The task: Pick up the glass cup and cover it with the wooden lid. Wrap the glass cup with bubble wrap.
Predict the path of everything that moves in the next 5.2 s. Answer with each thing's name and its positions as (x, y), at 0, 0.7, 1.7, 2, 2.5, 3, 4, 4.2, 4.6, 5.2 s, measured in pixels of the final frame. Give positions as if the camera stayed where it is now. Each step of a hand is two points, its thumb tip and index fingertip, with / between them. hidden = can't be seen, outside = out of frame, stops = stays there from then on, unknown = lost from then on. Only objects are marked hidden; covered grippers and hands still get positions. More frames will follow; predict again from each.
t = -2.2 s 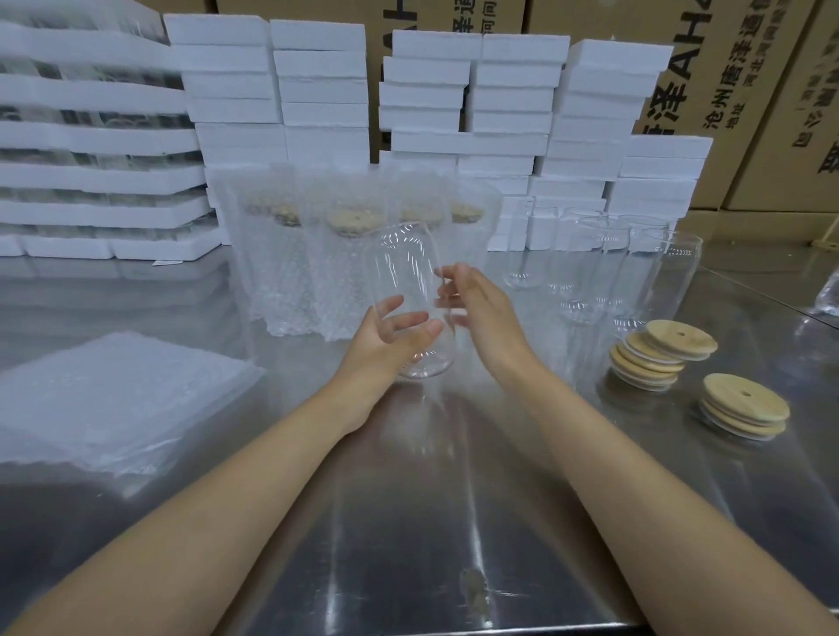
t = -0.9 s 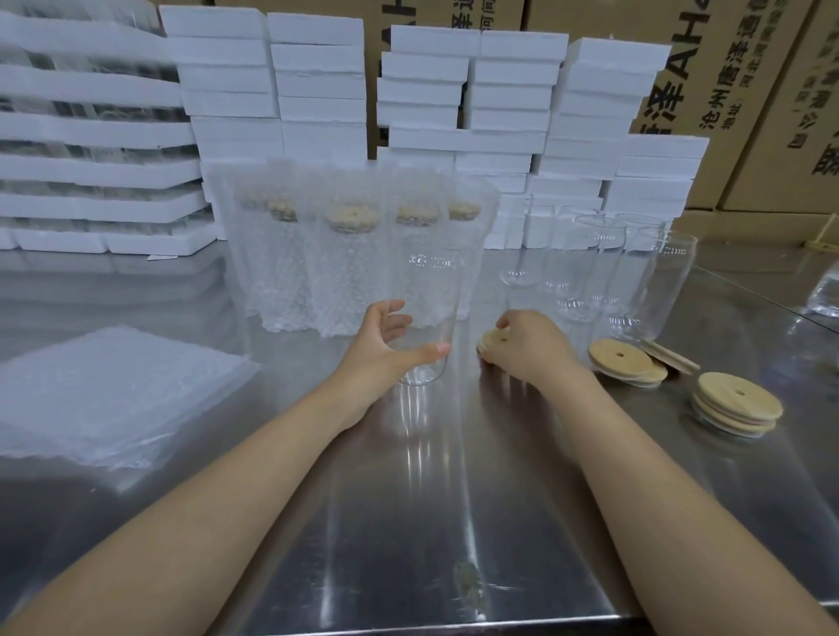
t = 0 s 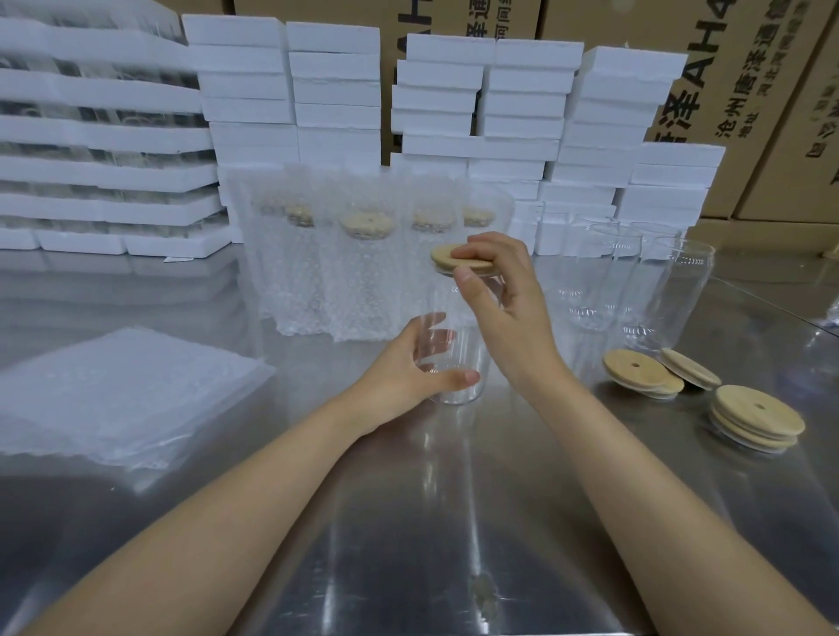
clear glass cup: (458, 330) (453, 327) (450, 327) (492, 309) (481, 287) (491, 285) (452, 305) (449, 304) (412, 306) (416, 316)
round wooden lid: (463, 258) (458, 260) (455, 258) (534, 253) (551, 269) (559, 270) (521, 298) (519, 297) (481, 294) (394, 245)
bubble wrap bag: (131, 387) (131, 387) (238, 357) (317, 351) (346, 343) (337, 292) (348, 317) (366, 321) (378, 302) (437, 323)
left hand: (478, 373)/(446, 311) (346, 371)/(312, 318) (318, 275)/(296, 299) (399, 328)/(386, 309) (395, 307)/(401, 321) (453, 322)/(441, 276) (442, 336)/(452, 275) (467, 356)/(462, 266) (431, 350)/(423, 257) (419, 271)/(377, 236)
right hand: (457, 268)/(452, 253) (433, 311)/(472, 246) (424, 320)/(485, 246) (482, 283)/(554, 261) (499, 263)/(548, 284) (500, 258)/(562, 285) (473, 281)/(521, 308) (480, 278)/(520, 306) (465, 293)/(487, 311) (457, 284)/(449, 269)

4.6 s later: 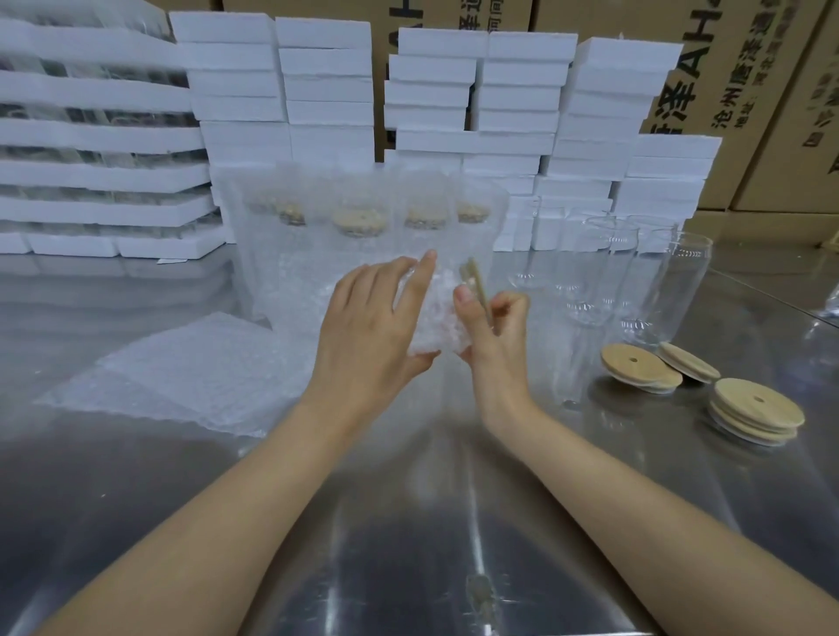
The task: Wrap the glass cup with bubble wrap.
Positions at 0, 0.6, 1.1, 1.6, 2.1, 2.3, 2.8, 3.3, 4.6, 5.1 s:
clear glass cup: (406, 304) (412, 315) (435, 329) (433, 330) (432, 331) (429, 334) (484, 302) (446, 311) (486, 308) (553, 273)
round wooden lid: (476, 291) (389, 243) (437, 257) (435, 259) (433, 258) (428, 260) (505, 233) (447, 241) (497, 240) (556, 224)
bubble wrap bag: (367, 302) (423, 322) (437, 318) (439, 312) (437, 310) (433, 307) (477, 291) (444, 293) (479, 290) (546, 260)
left hand: (427, 348)/(416, 254) (411, 269)/(369, 234) (422, 289)/(423, 289) (406, 283)/(399, 267) (415, 331)/(410, 291) (420, 348)/(417, 313) (406, 334)/(407, 366) (393, 346)/(383, 355) (416, 301)/(401, 268) (429, 330)/(432, 319)
right hand: (459, 290)/(482, 308) (451, 281)/(443, 266) (441, 296)/(457, 269) (478, 258)/(473, 250) (470, 307)/(463, 291) (481, 312)/(483, 257) (468, 303)/(483, 267) (431, 322)/(449, 268) (477, 315)/(496, 273) (519, 271)/(585, 251)

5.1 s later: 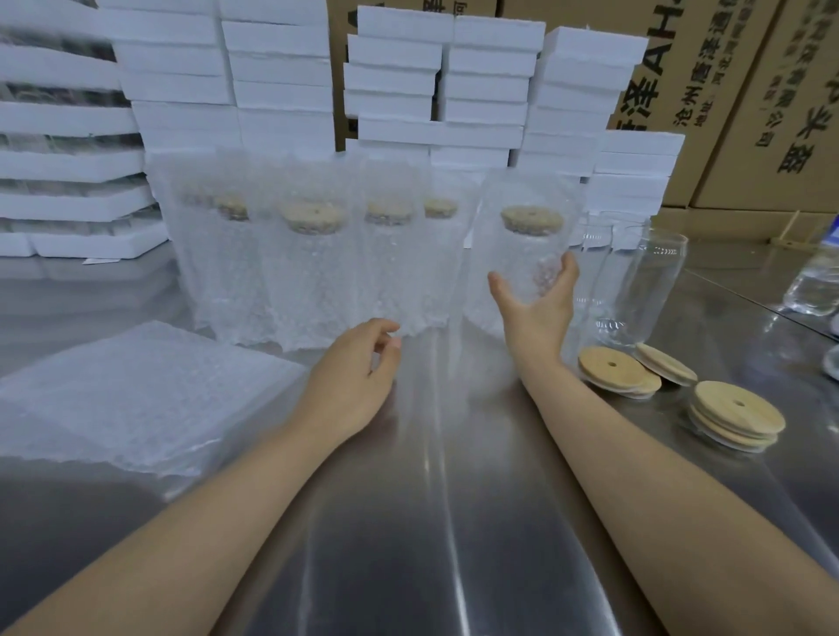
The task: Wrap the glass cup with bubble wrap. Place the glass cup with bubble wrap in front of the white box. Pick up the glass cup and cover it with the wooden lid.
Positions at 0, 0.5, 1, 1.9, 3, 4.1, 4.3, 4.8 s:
clear glass cup: (528, 273) (485, 244) (461, 237) (473, 243) stops
round wooden lid: (532, 220) (489, 203) (461, 198) (472, 199) stops
bubble wrap bag: (522, 260) (478, 227) (462, 219) (493, 229) stops
clear glass cup: (581, 269) (581, 269) (581, 269) (581, 269) (555, 274) (415, 296) (412, 278) (405, 295)
left hand: (395, 338)/(399, 324) (406, 346)/(415, 347) (409, 348)/(416, 362) (387, 365)/(389, 374) (407, 355)/(379, 302) (410, 325)/(382, 277) (360, 292)/(375, 301) (348, 302)/(416, 363)
right hand: (492, 271)/(560, 249) (457, 245)/(509, 231) (464, 228)/(480, 227) (493, 321)/(487, 303) (487, 280)/(470, 228) (455, 286)/(413, 283) (435, 293)/(432, 270) (408, 305)/(404, 273)

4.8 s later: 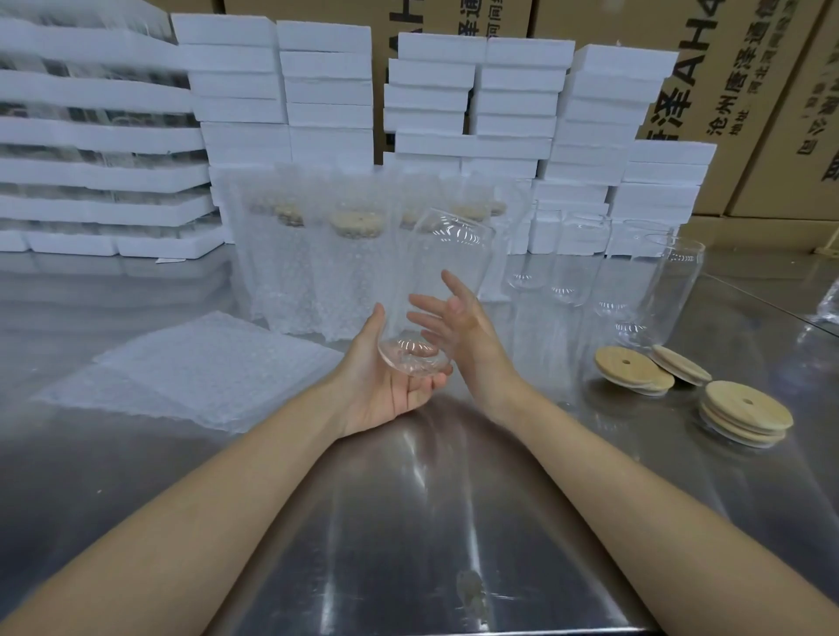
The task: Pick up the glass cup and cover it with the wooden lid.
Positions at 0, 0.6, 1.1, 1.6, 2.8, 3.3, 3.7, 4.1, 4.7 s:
clear glass cup: (435, 291) (456, 288) (451, 286) (459, 294) (430, 313) (441, 308) (437, 316) (427, 325) (433, 322)
left hand: (385, 297)/(443, 351) (431, 303)/(434, 311) (391, 290)/(452, 353) (402, 293)/(449, 330) (415, 311)/(424, 310) (460, 315)/(429, 274) (464, 327)/(434, 268) (389, 276)/(422, 285) (458, 359)/(402, 294)
right hand: (437, 298)/(435, 273) (453, 291)/(446, 283) (480, 275)/(438, 280) (467, 288)/(454, 293) (398, 341)/(445, 279) (502, 275)/(427, 295) (456, 293)/(398, 312) (459, 286)/(422, 299) (437, 307)/(446, 294)

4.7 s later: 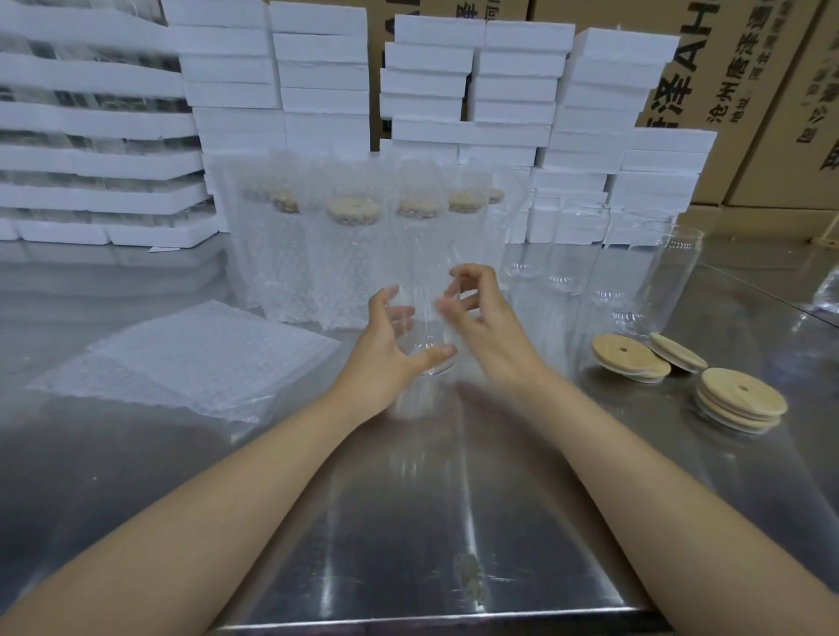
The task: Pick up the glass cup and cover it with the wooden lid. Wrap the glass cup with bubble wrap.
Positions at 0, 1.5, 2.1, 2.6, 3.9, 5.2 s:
clear glass cup: (430, 309) (433, 311) (463, 324) (460, 324) (453, 314) (471, 291)
round wooden lid: (623, 354) (500, 344) (474, 240) (464, 255) (457, 245) (520, 249)
bubble wrap bag: (214, 353) (214, 353) (214, 353) (214, 353) (299, 349) (337, 353)
left hand: (456, 347)/(399, 282) (450, 344)/(404, 286) (476, 368)/(443, 297) (477, 368)/(440, 296) (396, 321)/(380, 316) (374, 315)/(385, 308)
right hand: (434, 294)/(443, 281) (500, 346)/(509, 336) (481, 243)/(472, 226) (445, 275)/(454, 244) (429, 307)/(477, 225) (464, 269)/(533, 251)

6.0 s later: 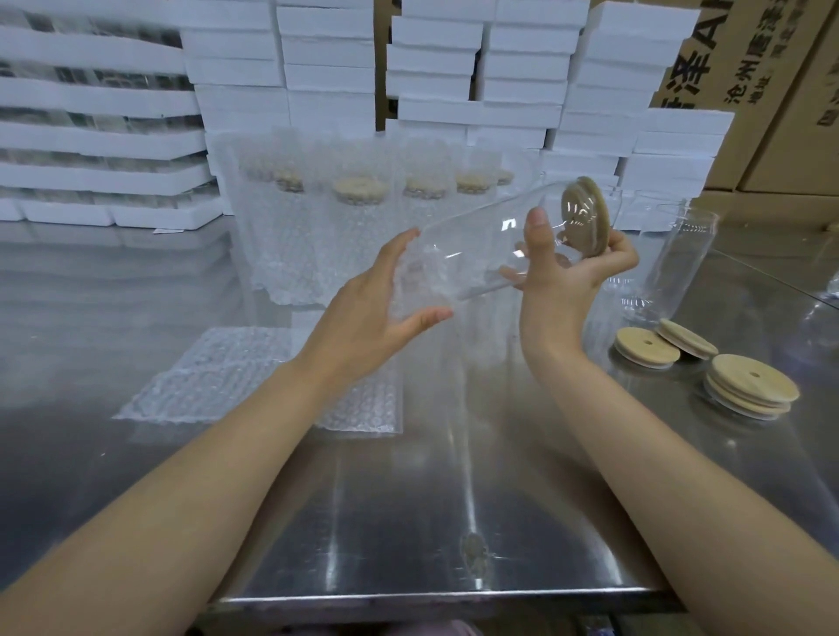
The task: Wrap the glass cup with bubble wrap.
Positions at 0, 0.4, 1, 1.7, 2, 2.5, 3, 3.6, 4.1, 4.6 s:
clear glass cup: (505, 244) (449, 267) (424, 279) (416, 296) (479, 277) (476, 284) (460, 294) (448, 292) (439, 299) (423, 308)
round wooden lid: (586, 218) (515, 248) (495, 266) (405, 220) (491, 206) (481, 222) (467, 226) (441, 229) (421, 251) (392, 271)
bubble wrap bag: (351, 282) (357, 286) (357, 283) (414, 280) (469, 254) (466, 261) (462, 270) (452, 262) (434, 274) (415, 284)
bubble wrap bag: (243, 380) (243, 380) (243, 380) (243, 380) (383, 375) (197, 368) stops
left hand: (454, 308)/(415, 220) (457, 319)/(417, 206) (412, 325)/(425, 215) (425, 231)/(340, 169) (399, 253)/(419, 278) (355, 269)/(350, 239) (451, 264)/(425, 227) (396, 213)/(389, 189) (351, 208)/(354, 194) (354, 190)/(350, 184)
right hand: (535, 209)/(589, 232) (447, 259)/(522, 260) (457, 256)/(487, 280) (403, 309)/(424, 253) (461, 268)/(491, 237) (465, 290)/(485, 243) (496, 226)/(467, 231) (485, 233)/(489, 230) (412, 318)/(444, 225) (401, 333)/(422, 232)

